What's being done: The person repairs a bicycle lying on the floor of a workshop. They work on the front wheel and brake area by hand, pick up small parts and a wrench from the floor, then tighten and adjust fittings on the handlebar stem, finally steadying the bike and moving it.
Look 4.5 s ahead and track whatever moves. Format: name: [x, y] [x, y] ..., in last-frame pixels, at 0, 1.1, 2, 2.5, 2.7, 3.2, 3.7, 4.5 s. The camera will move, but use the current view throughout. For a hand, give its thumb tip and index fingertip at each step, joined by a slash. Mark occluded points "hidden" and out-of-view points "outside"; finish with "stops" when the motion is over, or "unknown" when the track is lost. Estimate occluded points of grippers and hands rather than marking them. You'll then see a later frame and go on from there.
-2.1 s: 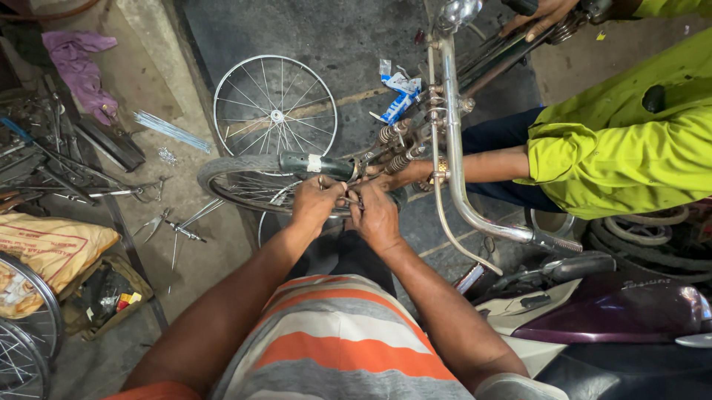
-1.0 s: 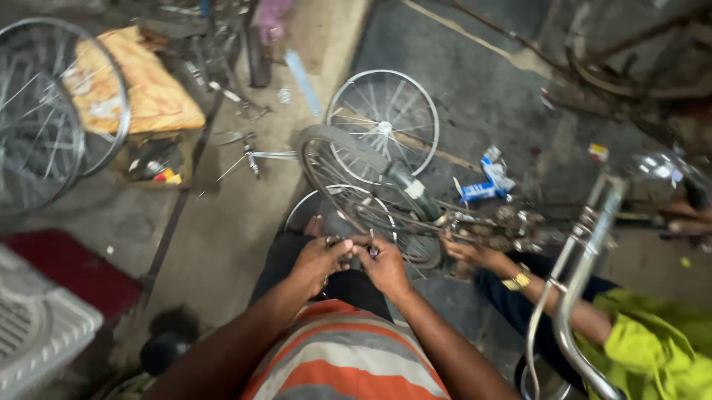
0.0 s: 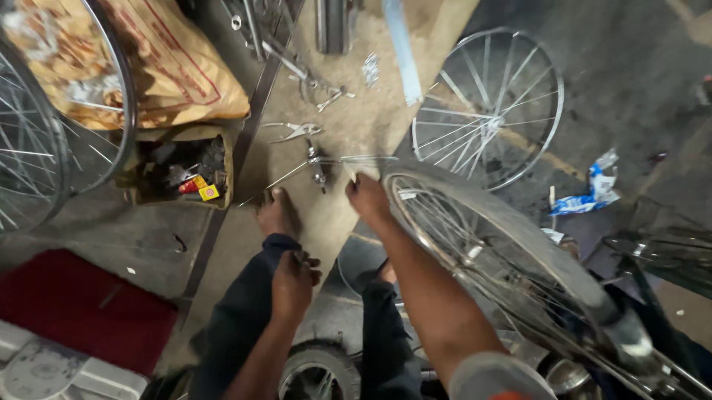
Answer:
dark green bicycle with chrome handlebar: [623, 333] [623, 333] [623, 333] [623, 333] [623, 333] [623, 333] [623, 333] [593, 276]
small steel wrench: [353, 176] [308, 107] [266, 142] stops
metal pliers: [294, 131] [294, 131] [301, 143] [413, 311] [502, 392] outside outside hidden
purple-handled screwdriver: [304, 262] [272, 234] [347, 294] [394, 331] [446, 399] outside outside outside
left hand: [312, 249]/[313, 242] [270, 230]/[274, 218] [288, 242]/[285, 222] [411, 334]/[408, 305] [476, 399]/[476, 387] outside outside outside
right hand: [342, 172]/[351, 175] [303, 112]/[307, 106] [317, 149]/[314, 141] [408, 338]/[414, 326] outside outside outside outside

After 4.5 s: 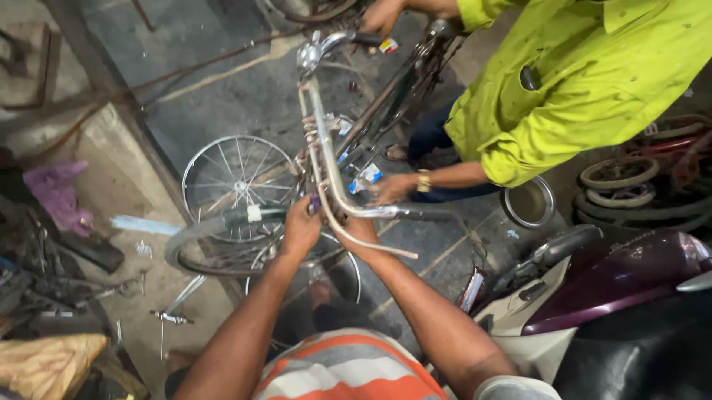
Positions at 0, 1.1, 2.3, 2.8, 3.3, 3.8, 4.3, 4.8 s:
dark green bicycle with chrome handlebar: [328, 172] [335, 150] [333, 153] [330, 158] [322, 166] [324, 167] [334, 157] [335, 154]
purple-handled screwdriver: [314, 204] [292, 178] hidden hidden hidden hidden hidden hidden
left hand: [327, 207]/[325, 201] [308, 176]/[308, 170] [323, 165]/[322, 166] [325, 164]/[325, 163] [329, 164]/[326, 165] [327, 164]/[328, 164] [332, 162]/[328, 162] [333, 162]/[329, 160]
right hand: [323, 218]/[327, 200] [334, 157]/[334, 155] [334, 155]/[333, 154] [336, 200]/[335, 199] [314, 201]/[310, 202] [315, 205]/[312, 205] [345, 191]/[339, 193] [347, 170]/[340, 167]

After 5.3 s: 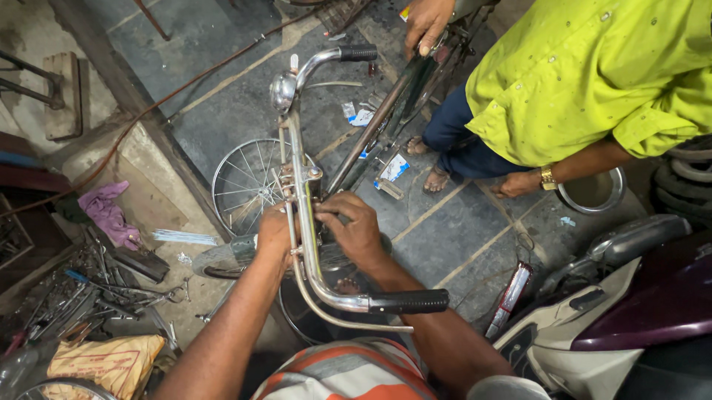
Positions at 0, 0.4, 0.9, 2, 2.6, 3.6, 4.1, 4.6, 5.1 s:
left hand: [309, 210]/[311, 207] [311, 212]/[310, 209] [311, 212]/[312, 208] [305, 217]/[306, 213] [302, 212]/[304, 211] [304, 219]/[307, 213] [314, 270]/[322, 264] [312, 242]/[326, 239] [342, 228]/[345, 226]
right hand: [319, 215]/[321, 206] [319, 210]/[324, 204] [320, 210]/[325, 203] [319, 208]/[320, 194] [316, 207]/[320, 195] [320, 210]/[323, 198] [317, 206]/[320, 196] [320, 209]/[321, 200] [333, 201]/[327, 194]

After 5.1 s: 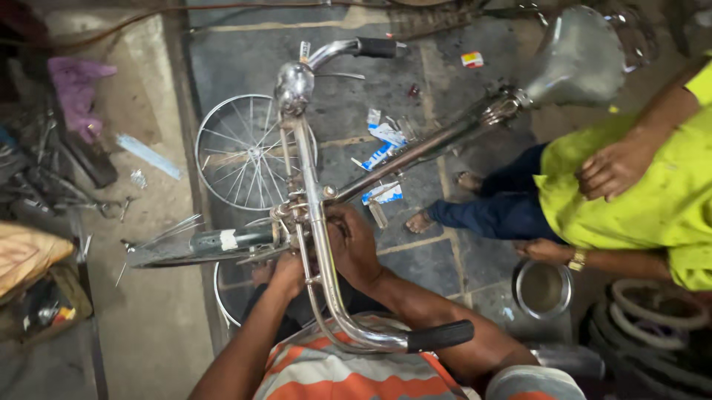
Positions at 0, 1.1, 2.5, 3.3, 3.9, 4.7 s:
dark green bicycle with chrome handlebar: [328, 200] [328, 202] [331, 205] [328, 202] [328, 201] [314, 216]
left hand: [318, 242]/[322, 241] [332, 255]/[332, 243] [322, 247]/[326, 235] [320, 249]/[321, 250] [230, 270]/[221, 255] [176, 237]/[178, 203]
right hand: [329, 224]/[326, 213] [328, 225]/[329, 210] [328, 221]/[328, 212] [331, 227]/[331, 213] [339, 211]/[340, 203] [239, 300]/[239, 293]

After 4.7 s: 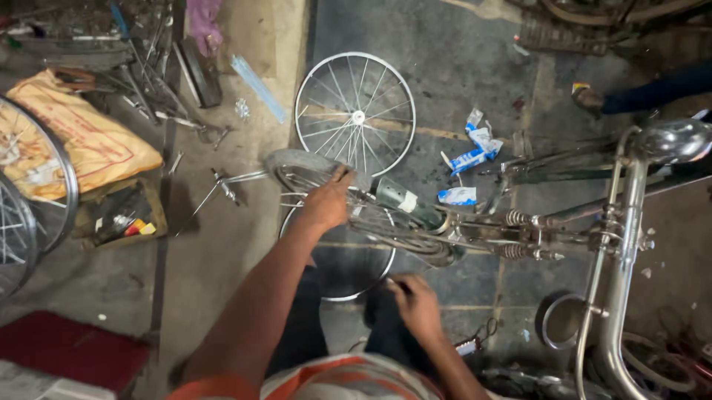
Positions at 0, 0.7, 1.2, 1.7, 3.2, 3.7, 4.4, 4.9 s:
dark green bicycle with chrome handlebar: [523, 236] [475, 197] [380, 145] [351, 153] [529, 233] [521, 225] [466, 205] [530, 237]
metal pliers: hidden hidden [251, 159] hidden [257, 243] [257, 245] hidden hidden
left hand: [342, 204]/[353, 169] [340, 180]/[349, 154] [286, 160]/[300, 149] [269, 147]/[274, 143] [319, 247]/[314, 236] [317, 248]/[322, 220] [368, 252]/[356, 228] [434, 267]/[425, 259]
right hand: [397, 287]/[397, 280] [338, 90]/[342, 90] [314, 80]/[316, 83] [307, 70]/[313, 71] outside [430, 354]/[421, 342] [557, 242]/[558, 232] [569, 266]/[575, 254]

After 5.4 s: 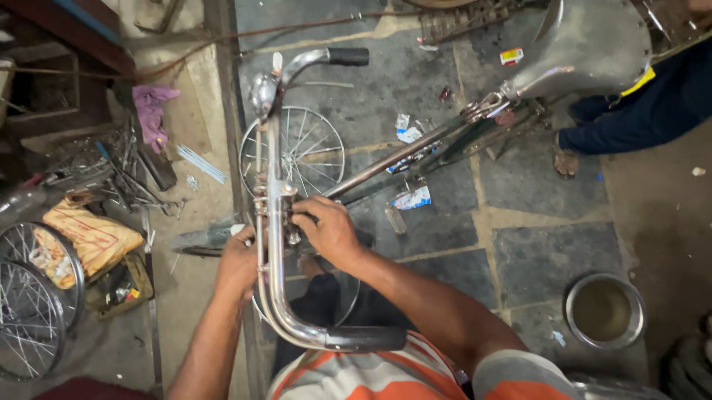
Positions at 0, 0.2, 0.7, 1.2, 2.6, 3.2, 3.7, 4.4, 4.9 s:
dark green bicycle with chrome handlebar: [306, 200] [305, 201] [307, 205] [303, 207] [302, 209] stops
left hand: [271, 231]/[278, 233] [248, 233]/[252, 237] [323, 236]/[328, 236] [294, 223]/[307, 217] [316, 241]/[322, 242] [305, 236]/[312, 230] [302, 238]/[312, 232] [314, 257]/[319, 244] [313, 245]/[319, 240]
right hand: [296, 219]/[297, 209] [296, 218]/[296, 209] [300, 218]/[301, 209] [295, 224]/[294, 209] [298, 231]/[296, 224] [298, 235]/[296, 229] [292, 231]/[291, 223] [294, 232]/[295, 226] [295, 231]/[297, 224]

